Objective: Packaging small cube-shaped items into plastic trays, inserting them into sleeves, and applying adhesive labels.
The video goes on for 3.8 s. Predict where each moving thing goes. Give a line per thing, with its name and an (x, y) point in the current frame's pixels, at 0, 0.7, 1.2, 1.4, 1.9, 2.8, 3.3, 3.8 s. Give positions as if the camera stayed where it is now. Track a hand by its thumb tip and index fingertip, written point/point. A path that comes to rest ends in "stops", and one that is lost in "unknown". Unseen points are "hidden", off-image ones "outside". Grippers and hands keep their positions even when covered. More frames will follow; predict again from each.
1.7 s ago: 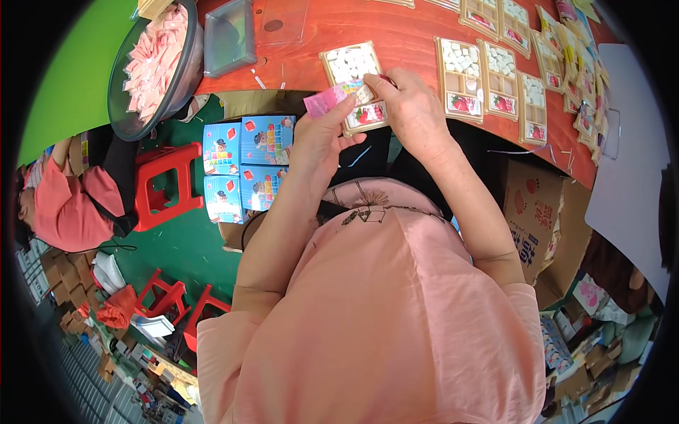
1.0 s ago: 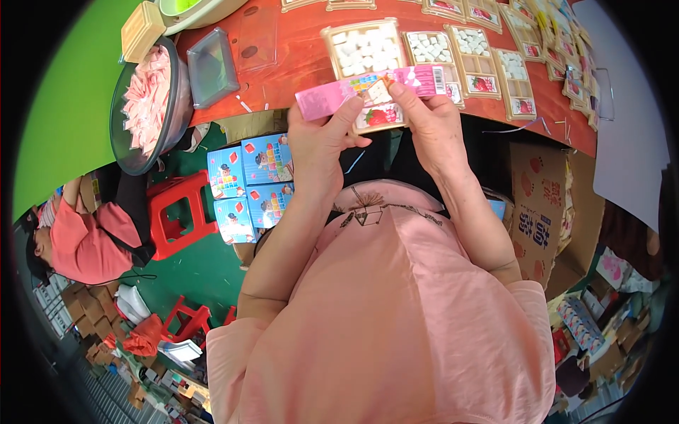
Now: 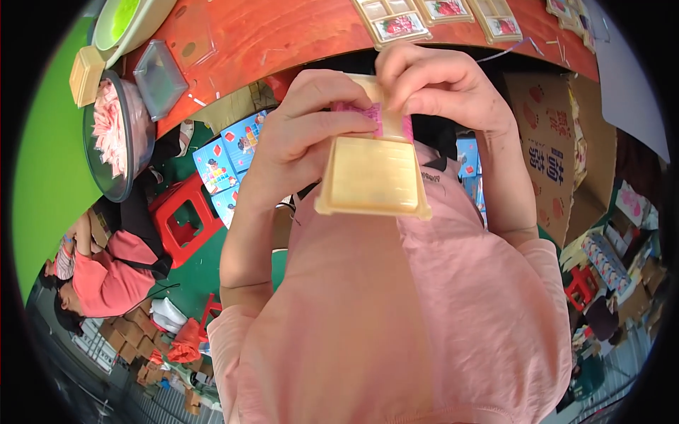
tan plastic tray of white cubes: (372, 154) (384, 83) outside hidden hidden hidden hidden hidden
pink label strip: (371, 120) (450, 2) outside hidden hidden hidden hidden hidden
tan plastic tray of white cubes: (388, 13) (388, 13) (388, 13) (388, 13) outside outside stops
tan plastic tray of white cubes: (495, 16) (495, 16) (495, 16) (495, 16) outside outside stops
left hand: (360, 142)/(373, 123) (386, 95)/(387, 60) outside outside (433, 40)/(429, 0) outside unknown
right hand: (406, 106)/(398, 105) (411, 40)/(396, 23) outside unknown

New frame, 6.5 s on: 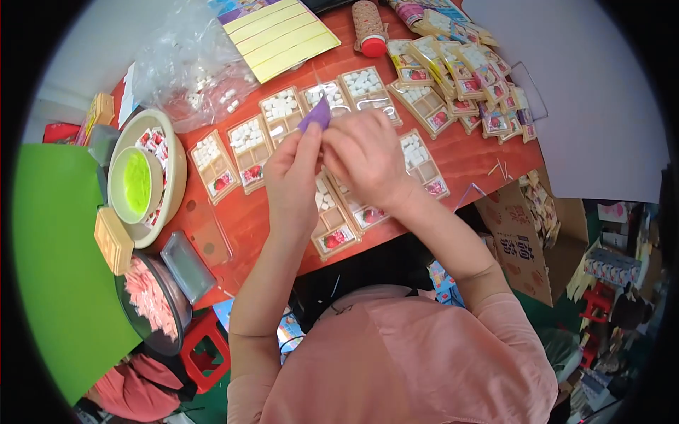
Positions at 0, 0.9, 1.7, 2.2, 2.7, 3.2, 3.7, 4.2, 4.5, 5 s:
tan plastic tray of white cubes: (329, 220) (329, 220) (329, 220) (329, 220) (329, 220) (322, 239) (322, 263) (368, 236) (359, 248) (374, 336)
tan plastic tray of white cubes: (363, 209) (356, 180) (375, 170) stops
purple label strip: (315, 114) (311, 269) (324, 248) (333, 242) (320, 219) (319, 242) (328, 267) (371, 240) (371, 254) (370, 310)
left hand: (313, 126)/(328, 131) (268, 286)/(278, 273) (281, 269)/(288, 262) (298, 260)/(301, 261) (294, 232)/(296, 242) (296, 256)/(285, 262) (323, 274)/(329, 265) (340, 266)/(331, 262) (349, 266)/(340, 249) (363, 317)/(369, 306)
right hand: (334, 140)/(329, 125) (348, 227)/(349, 211) (357, 238)/(349, 221) (365, 228)/(357, 204) (349, 200)/(348, 185) (356, 240)/(338, 225) (375, 241)/(370, 219) (388, 244)/(383, 231) (380, 256)/(377, 244) (413, 300)/(404, 296)

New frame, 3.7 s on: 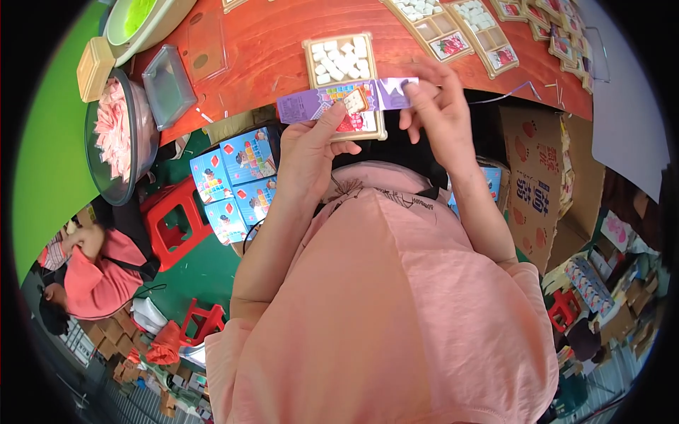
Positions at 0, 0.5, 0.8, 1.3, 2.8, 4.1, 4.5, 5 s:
tan plastic tray of white cubes: (344, 86) (420, 63) (404, 71) (398, 186) (583, 7) hidden hidden hidden
purple label strip: (346, 100) (414, 79) (410, 93) (398, 152) (578, 16) hidden hidden hidden
left hand: (339, 103)/(347, 102) (367, 93)/(354, 90) (379, 95)/(371, 76) (380, 165)/(395, 150) outside unknown
right hand: (418, 84)/(416, 62) (435, 87)/(429, 78) (422, 98)/(418, 88) (462, 155)/(448, 149) (576, 18)/(583, 19) unknown

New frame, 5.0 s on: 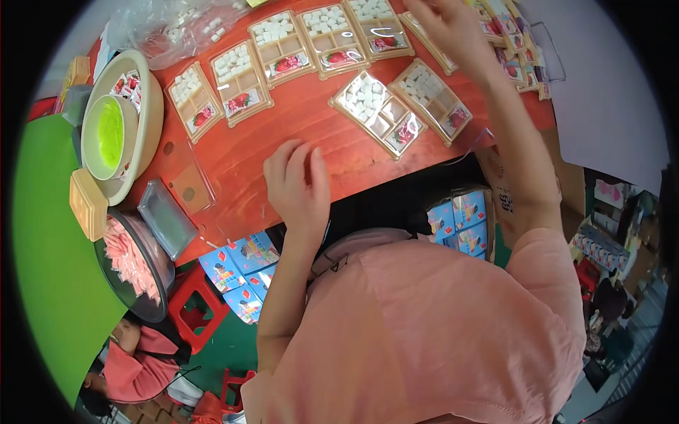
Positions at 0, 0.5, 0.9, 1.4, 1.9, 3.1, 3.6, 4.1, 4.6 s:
tan plastic tray of white cubes: (379, 113) (358, 110) (302, 154) (306, 149) (306, 146) (323, 167) stops
tan plastic tray of white cubes: (432, 101) (411, 85) (340, 118) (363, 128) (363, 141) stops
left hand: (323, 154)/(312, 142) (384, 135)/(383, 101) (323, 179)/(326, 144) (318, 180)/(320, 147) (314, 176)/(310, 147) (242, 97)/(241, 92) outside outside outside
right hand: (404, 12)/outside (408, 112)/(423, 92) (340, 147)/(352, 123) (338, 174)/(350, 147) (305, 224)/(309, 202) (306, 18)/(297, 7) (286, 1)/outside (326, 1)/outside outside

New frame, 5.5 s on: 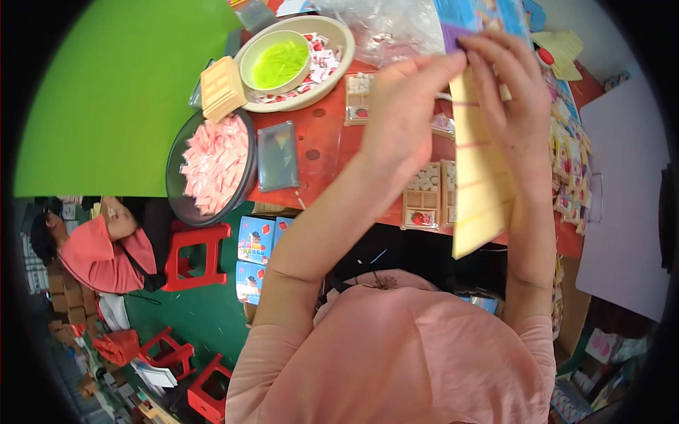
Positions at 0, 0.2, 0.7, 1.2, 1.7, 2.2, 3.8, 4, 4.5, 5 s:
purple label strip: (456, 38) (432, 99) (391, 116) (380, 122) (392, 124) (396, 120) (541, 189) (532, 194) (507, 223) (428, 218)
label sheet with yellow backing: (483, 122) (447, 154) (405, 156) (385, 171) (393, 180) (386, 175) (290, 94) stops
left hand: (453, 53)/(461, 57) (428, 114)/(435, 104) (392, 133)/(396, 122) (375, 127)/(379, 121) (387, 128)/(390, 121) (386, 131)/(387, 128) (412, 165)/(395, 126) (452, 211)/(437, 160) (437, 214)/(428, 158) (386, 190)/(401, 193)
right hand: (481, 57)/(477, 37) (454, 110)/(449, 94) (409, 129)/(405, 117) (398, 116)/(403, 111) (404, 117)/(405, 110) (402, 125)/(402, 117) (578, 212)/(578, 205) (571, 213)/(570, 209) (506, 217)/(511, 213) (467, 200)/(478, 171)

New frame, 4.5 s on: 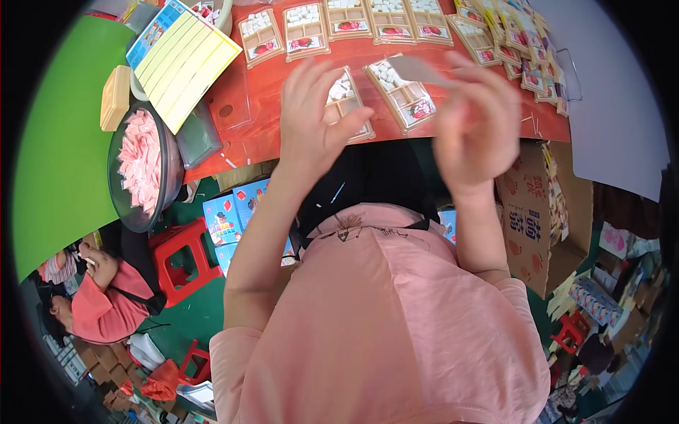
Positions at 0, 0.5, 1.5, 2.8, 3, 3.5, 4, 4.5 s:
tan plastic tray of white cubes: (345, 104) (334, 107) (337, 112) (381, 120) (364, 128) (355, 162) (375, 231) (393, 218)
purple label strip: (426, 71) (339, 109) (334, 113) (382, 129) (375, 140) (394, 173) (382, 207) (397, 202)
left hand: (372, 121)/(336, 61) (289, 112)/(312, 109) (315, 122)/(290, 108) (340, 150)/(331, 143) (352, 147)/(347, 134) (362, 184)/(366, 161) (369, 221)/(383, 205) (374, 204)/(387, 188)
right hand: (452, 92)/(454, 80) (398, 89)/(403, 55) (370, 113)/(355, 99) (395, 134)/(390, 125) (380, 146)/(379, 135) (404, 170)/(396, 165) (392, 207)/(389, 201) (378, 188)/(375, 166)

